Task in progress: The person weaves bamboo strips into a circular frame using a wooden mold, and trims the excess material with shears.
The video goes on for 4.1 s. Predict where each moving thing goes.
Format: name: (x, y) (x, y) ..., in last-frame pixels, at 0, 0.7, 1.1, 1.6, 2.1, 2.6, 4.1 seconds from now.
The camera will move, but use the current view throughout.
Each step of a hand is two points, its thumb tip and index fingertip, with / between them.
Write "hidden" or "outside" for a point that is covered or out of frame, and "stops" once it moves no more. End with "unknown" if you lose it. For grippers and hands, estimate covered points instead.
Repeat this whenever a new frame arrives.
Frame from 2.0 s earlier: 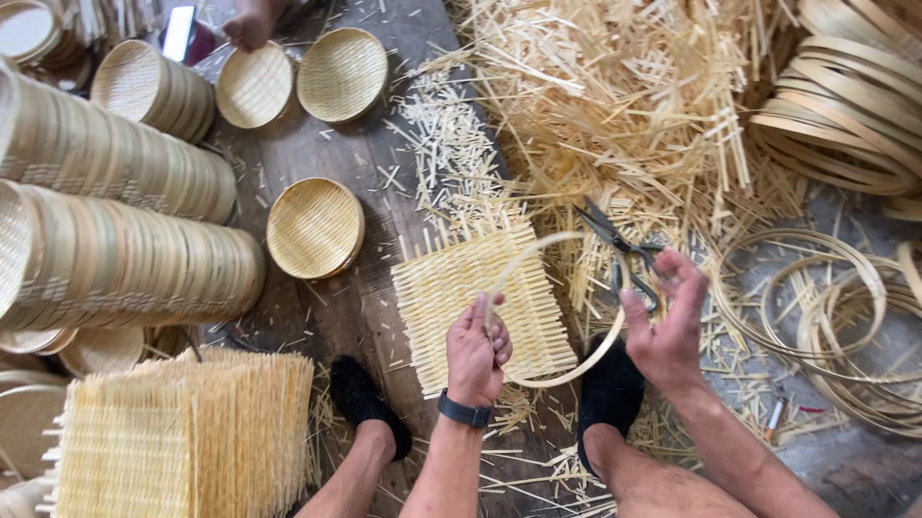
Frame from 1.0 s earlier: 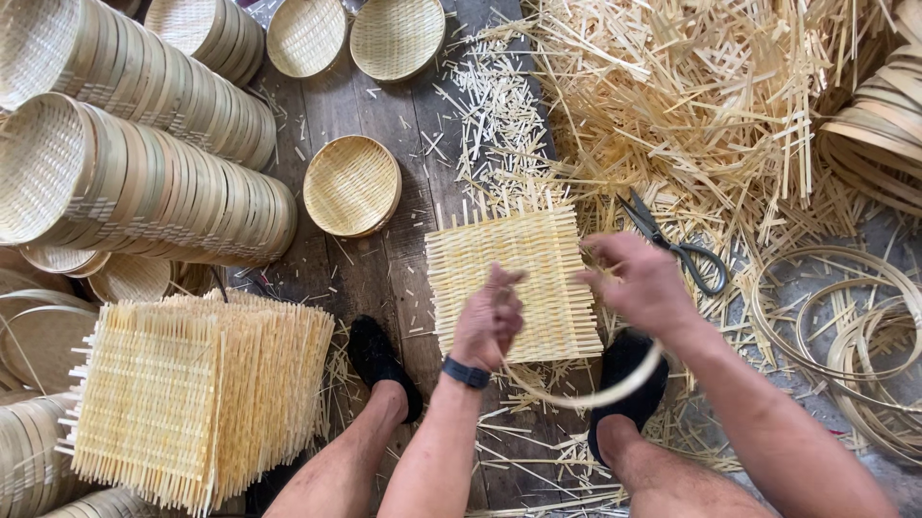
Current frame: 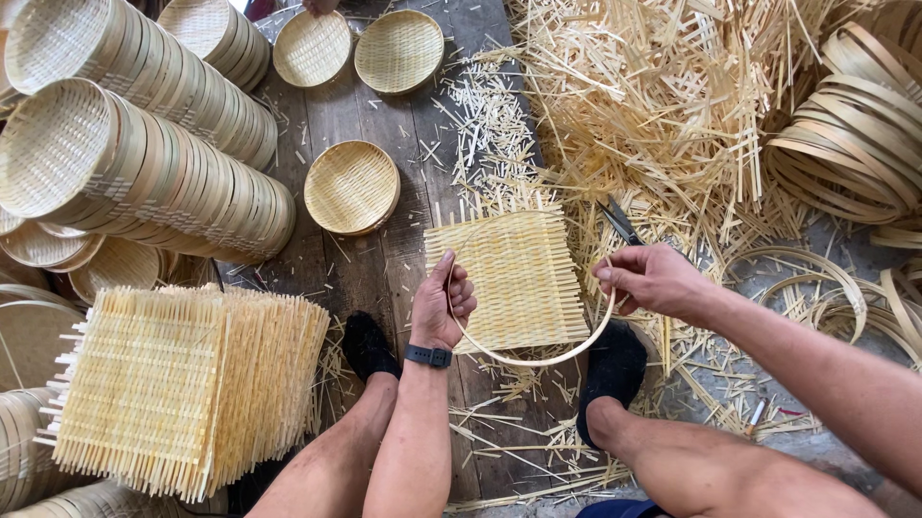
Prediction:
bamboo hoop: (530, 305) (505, 281) (503, 281) (504, 281) (508, 280) (508, 275) (500, 290)
left hand: (446, 252)/(457, 275) (450, 287)/(442, 283) (447, 288)/(439, 285) (449, 284)/(442, 276) (452, 283)/(445, 281) (465, 254)/(454, 241) (490, 225)/(487, 234)
right hand: (602, 275)/(594, 277) (555, 264)/(560, 255) (555, 271)/(558, 263) (557, 275)/(563, 271) (559, 272)/(568, 261) (479, 340)/(474, 281) (513, 220)/(515, 247)

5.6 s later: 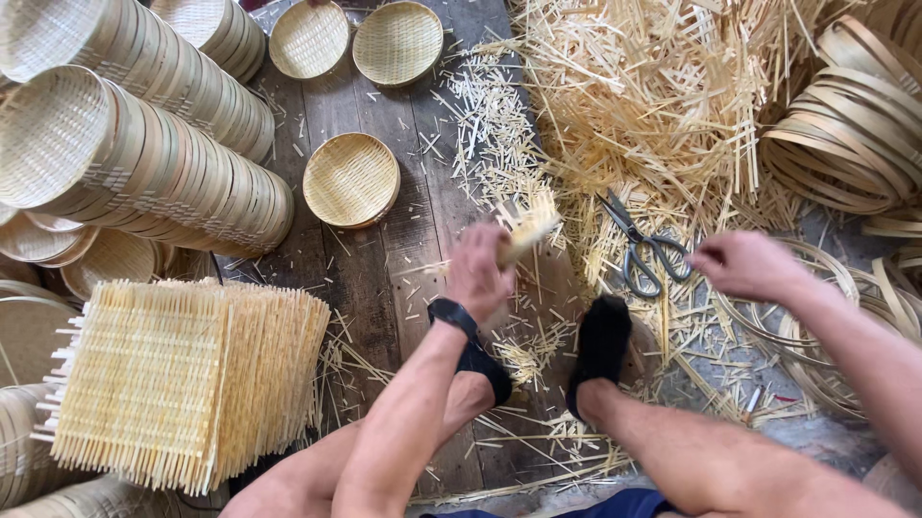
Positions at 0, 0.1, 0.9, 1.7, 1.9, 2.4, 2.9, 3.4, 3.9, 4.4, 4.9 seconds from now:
metal shears: (638, 242) (638, 242) (635, 278) (573, 277) (601, 292) (583, 286) (587, 279) (590, 286) (574, 263) (580, 266) (588, 266)
bamboo hoop: (524, 242) (506, 260) (503, 263) (504, 276) (502, 277) (513, 278) (517, 282) stops
woven bamboo mat: (527, 235) (505, 257) (503, 261) (504, 274) (501, 277) (512, 278) (516, 283) stops
round wooden mold: hidden (495, 247) (504, 258) (507, 270) (503, 272) (514, 271) (518, 275) (519, 273) (524, 276) stops
left hand: (505, 261)/(504, 240) (506, 292)/(521, 270) (517, 284)/(500, 242) (520, 290)/(503, 241) (520, 279)/(482, 246) (527, 287)/(496, 247) (532, 289)/(502, 246) (532, 288)/(504, 245) (535, 293)/(517, 246) (522, 311)/(532, 259) (550, 300)/(538, 253)
right hand: (688, 262)/(702, 268) (665, 288)/(673, 289) (624, 305)/(644, 307) (564, 301)/(578, 315) (598, 311)/(626, 308) (605, 306)/(615, 300) (603, 287)/(617, 291) (600, 298)/(611, 302) (590, 276)/(610, 269) (602, 266)/(616, 265) (612, 266)/(628, 270)

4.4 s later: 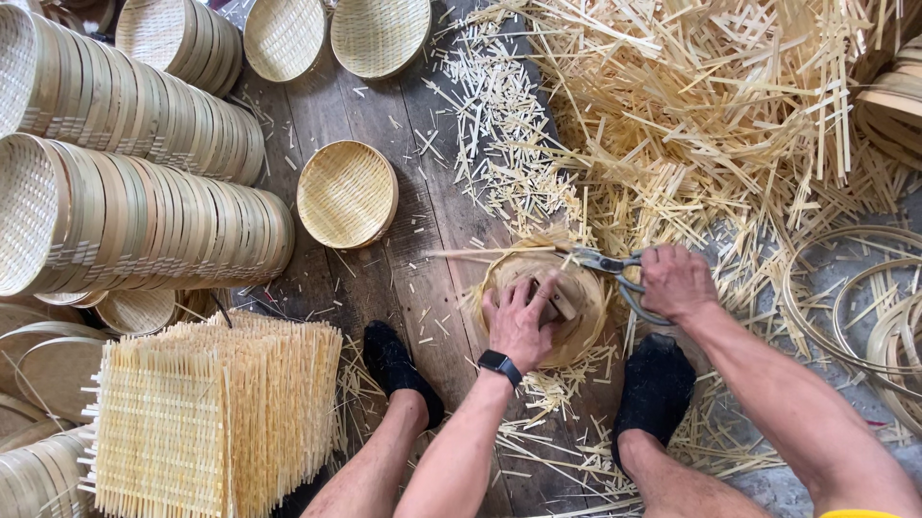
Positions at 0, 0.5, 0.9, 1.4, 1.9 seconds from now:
left hand: (546, 330)/(554, 273) (576, 321)/(560, 267) (571, 330)/(571, 279) (561, 341)/(579, 306) (572, 321)/(539, 269)

